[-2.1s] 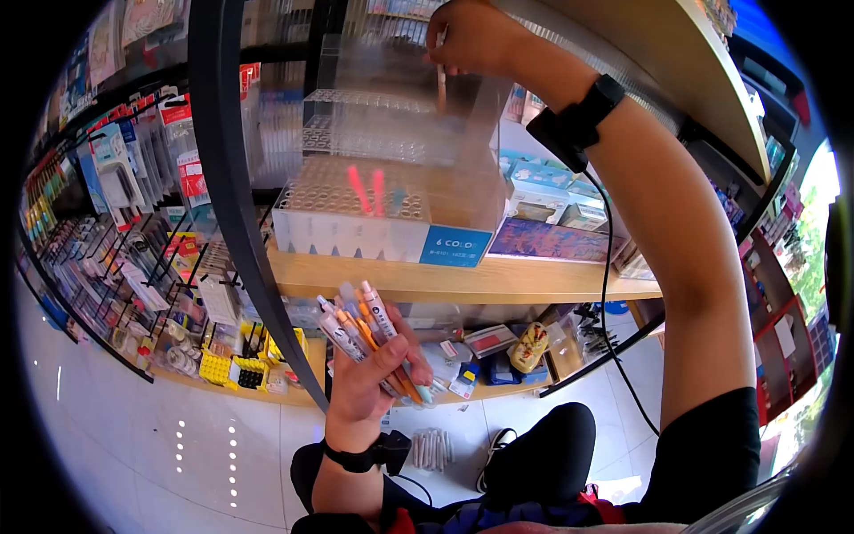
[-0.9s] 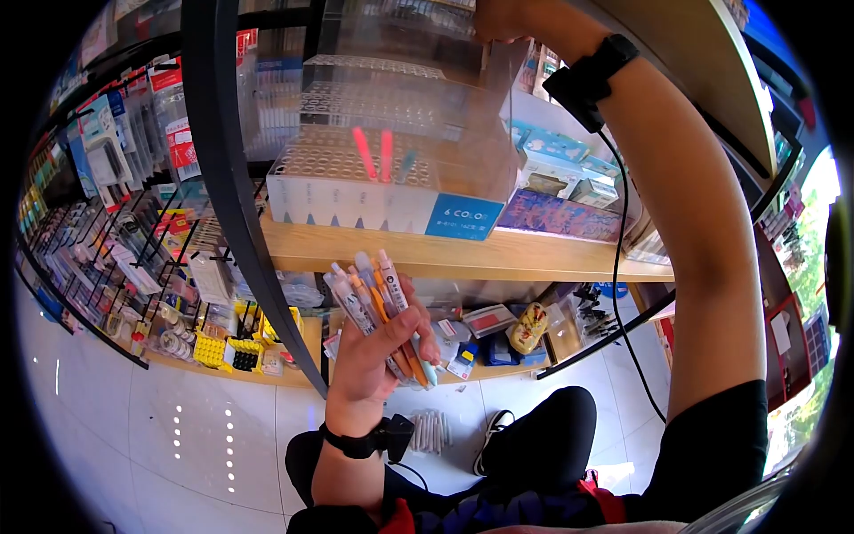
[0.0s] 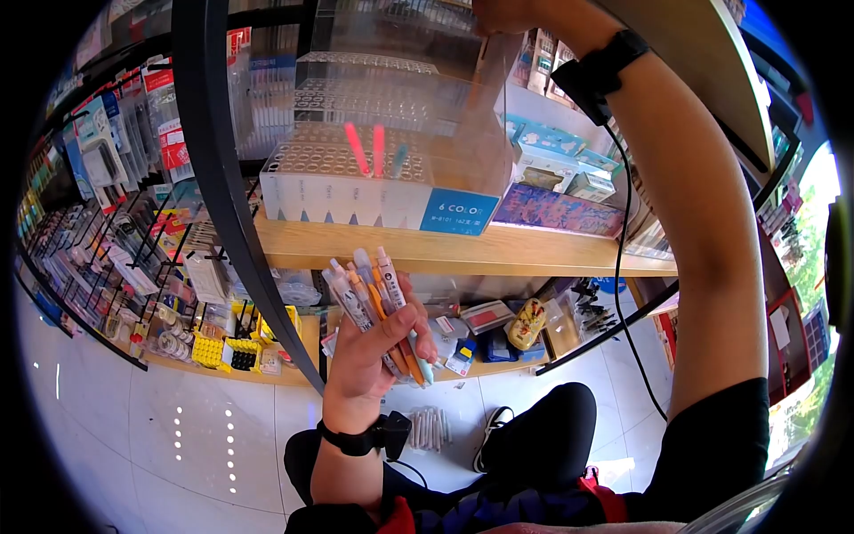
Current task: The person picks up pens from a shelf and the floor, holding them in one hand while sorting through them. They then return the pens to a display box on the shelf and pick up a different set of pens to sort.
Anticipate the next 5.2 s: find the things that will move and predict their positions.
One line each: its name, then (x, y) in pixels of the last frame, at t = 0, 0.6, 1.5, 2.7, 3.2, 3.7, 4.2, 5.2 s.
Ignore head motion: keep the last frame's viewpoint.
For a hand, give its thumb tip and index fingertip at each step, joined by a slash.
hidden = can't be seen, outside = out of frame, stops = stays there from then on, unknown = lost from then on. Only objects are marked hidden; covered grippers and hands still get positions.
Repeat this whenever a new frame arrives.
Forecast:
pink and mint pen: (404, 314) (404, 315) (406, 315) (415, 326) (418, 286) (479, 19) (451, 56) (461, 74)
left hand: (407, 309)/(403, 283) (405, 310)/(403, 283) (408, 309)/(405, 282) (416, 313)/(423, 283) (405, 311)/(412, 280) (406, 309)/(408, 279) (414, 313)/(415, 285) (418, 316)/(417, 287)
right hand: (494, 29)/(501, 19) (497, 27)/(500, 19) (502, 26)/(489, 13) (395, 263)/(405, 235) (435, 226)/(420, 215) outside (467, 26)/(460, 25) (473, 35)/(457, 29)

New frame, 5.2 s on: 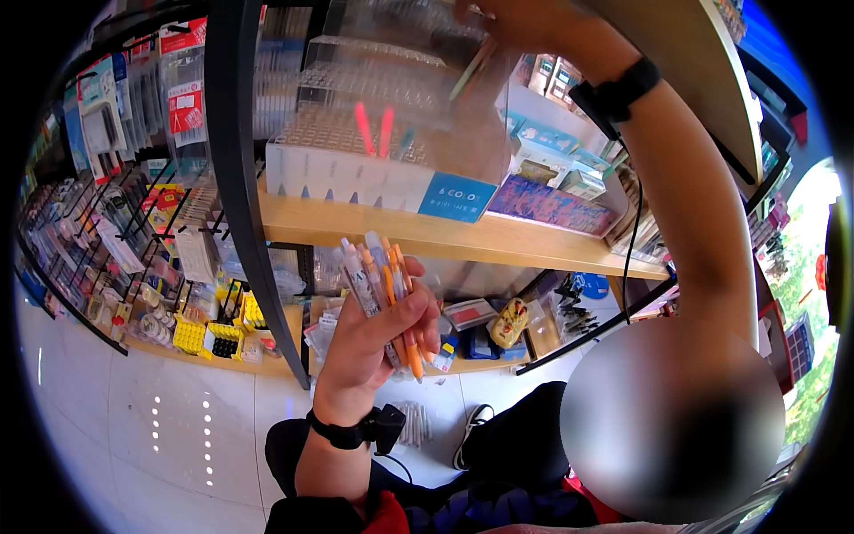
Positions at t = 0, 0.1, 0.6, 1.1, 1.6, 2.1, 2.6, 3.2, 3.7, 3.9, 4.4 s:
orange pen: hidden hidden (403, 293) (411, 269) (489, 21) (451, 45) (456, 64) (466, 73) (464, 80) (468, 78) (463, 60)
left hand: (418, 293)/(416, 267) (415, 294)/(416, 266) (412, 302)/(428, 285) (399, 294)/(412, 266) (393, 280)/(396, 281) (398, 290)/(398, 282) (401, 288)/(397, 281) (411, 291)/(403, 284) stops
right hand: (483, 33)/(469, 26) (442, 22)/(428, 14) (406, 269)/(431, 244) (421, 236)/(433, 234) outside (472, 20)/(462, 17) (486, 38)/(481, 36) (484, 44)/(489, 38) (496, 68)/(508, 62) (502, 73)/(514, 72) (501, 48)/(509, 48)

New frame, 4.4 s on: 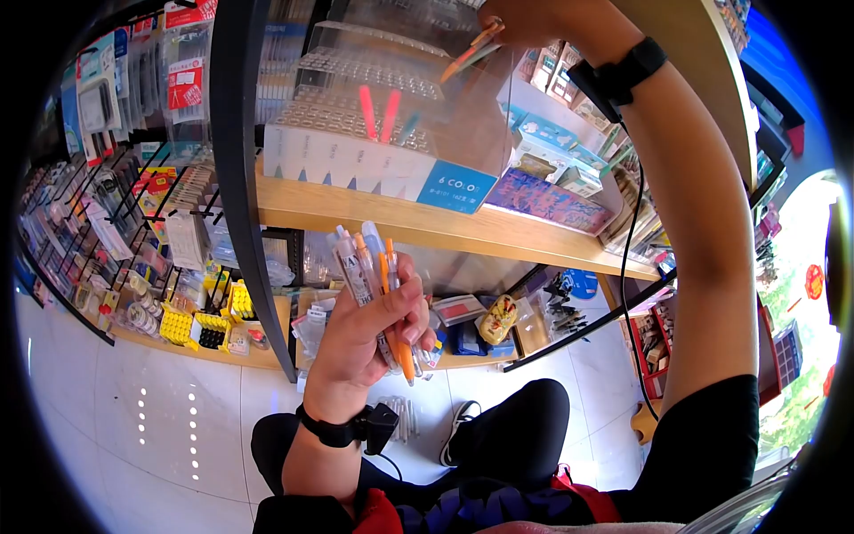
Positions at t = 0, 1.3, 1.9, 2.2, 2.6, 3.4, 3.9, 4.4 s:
pink and mint pen: (478, 56) (481, 76) (480, 66) (457, 65) stops
orange pen: (471, 51) (477, 70) (450, 53) (450, 53) (450, 53) (457, 62) (460, 66) (447, 64)
left hand: (412, 279)/(404, 272) (417, 282)/(409, 272) (417, 281)/(412, 275) (419, 282)/(410, 275) (413, 284)/(405, 272) (411, 286)/(404, 274) (416, 286)/(411, 277) (425, 291)/(414, 278)
right hand: (507, 43)/(514, 44) (482, 28)/(481, 10) (484, 20)/(494, 18) (474, 19)/(489, 18) (486, 53)/(500, 53) (450, 41)/(469, 51) (452, 33)/(466, 49) (455, 43)/(451, 51)

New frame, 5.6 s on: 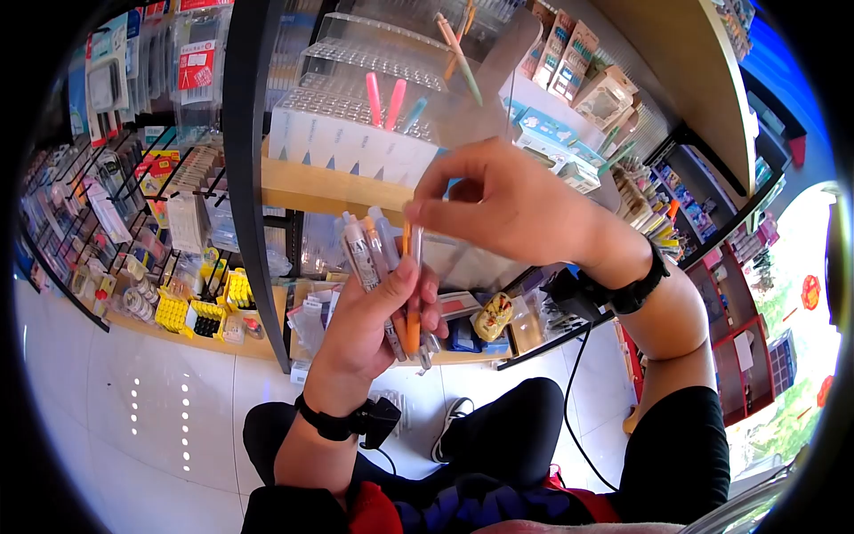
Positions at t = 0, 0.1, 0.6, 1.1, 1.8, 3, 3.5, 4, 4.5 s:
orange pen: (414, 287) (420, 250) (494, 20) (462, 37) hidden hidden hidden hidden hidden
dark blue patterned pen: hidden hidden hidden (396, 277) (417, 281) (513, 40) (502, 21) (461, 42) (461, 42)
dark pen with clear cap: hidden hidden hidden hidden (374, 256) (392, 256) (391, 257) (395, 256) (424, 204)
left hand: (402, 254)/(419, 269) (393, 247)/(414, 260) (397, 246)/(403, 265) (406, 257)/(405, 252) (391, 250)/(413, 245) (408, 256)/(421, 236) (408, 259)/(416, 238) (406, 263)/(418, 239) (406, 268)/(436, 239)
right hand: (413, 214)/(427, 218) (437, 171)/(447, 184) outside outside/(489, 3) (417, 206)/(433, 210) outside outside (397, 123)/(424, 118) (418, 185)/(436, 193)

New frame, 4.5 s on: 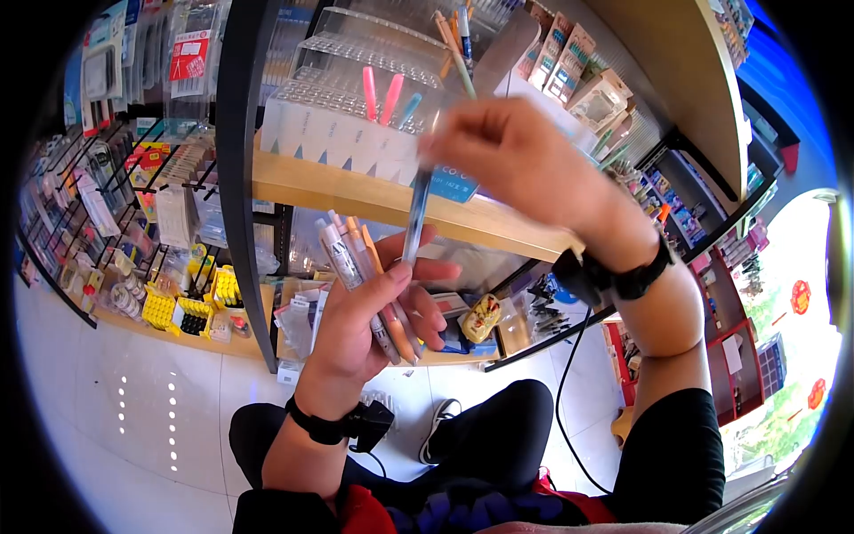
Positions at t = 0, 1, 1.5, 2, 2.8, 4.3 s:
dark pen with clear cap: (419, 200) (469, 42) stops
peach pen: (384, 286) (395, 253) (477, 144) (495, 38) (483, 59) (483, 59)
pastel pink and gray pen: hidden hidden (393, 294) (390, 279) (416, 289) (493, 54)
pink and mint pen: hidden hidden (379, 287) (378, 276) (398, 291) (443, 243)
white patterned pen: (355, 287) (361, 292) (357, 283) (358, 285) (365, 302) (367, 298)
left hand: (399, 265)/(430, 237) (411, 291)/(424, 259) (397, 256)/(420, 234) (405, 274)/(412, 243) (410, 284)/(440, 252) (422, 271)/(451, 238)
right hand: (414, 180)/(431, 189) (400, 247)/(433, 224) (503, 50)/(493, 73) (507, 8)/(506, 13) (415, 245)/(418, 226) (444, 186)/(444, 183)

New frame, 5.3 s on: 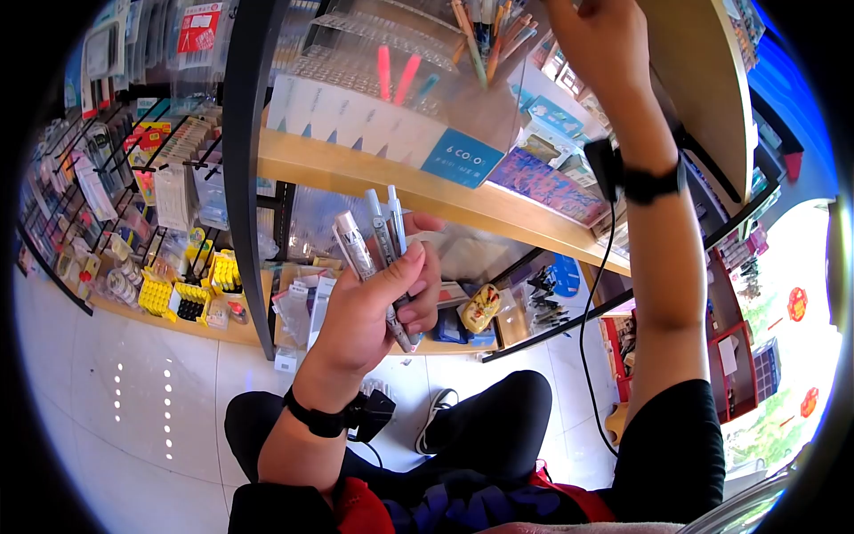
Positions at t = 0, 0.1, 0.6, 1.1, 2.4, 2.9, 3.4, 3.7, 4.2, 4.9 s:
bunch of pens: (383, 264) (382, 265) (454, 294) (508, 300) (459, 298) (459, 300) (458, 301) (460, 300) stops
white patterned pen: (370, 276) (371, 277) (438, 298) (462, 291) outside (502, 13) (508, 16) (519, 27) (527, 36) (483, 17)
left hand: (413, 237)/(432, 218) (418, 242)/(440, 221) (468, 317)/(471, 309) (502, 293)/(485, 266) outside (523, 5)/outside (536, 4)/outside (542, 32)/(528, 12) (579, 59)/outside (512, 17)/outside
right hand: outside (493, 80)/(490, 59) (459, 287)/(437, 285) (520, 283)/(508, 284) (463, 278)/(448, 284) (461, 278)/(446, 284) (459, 281)/(445, 285) (459, 282)/(448, 286) (462, 281)/(451, 286) (466, 280)/(453, 285)

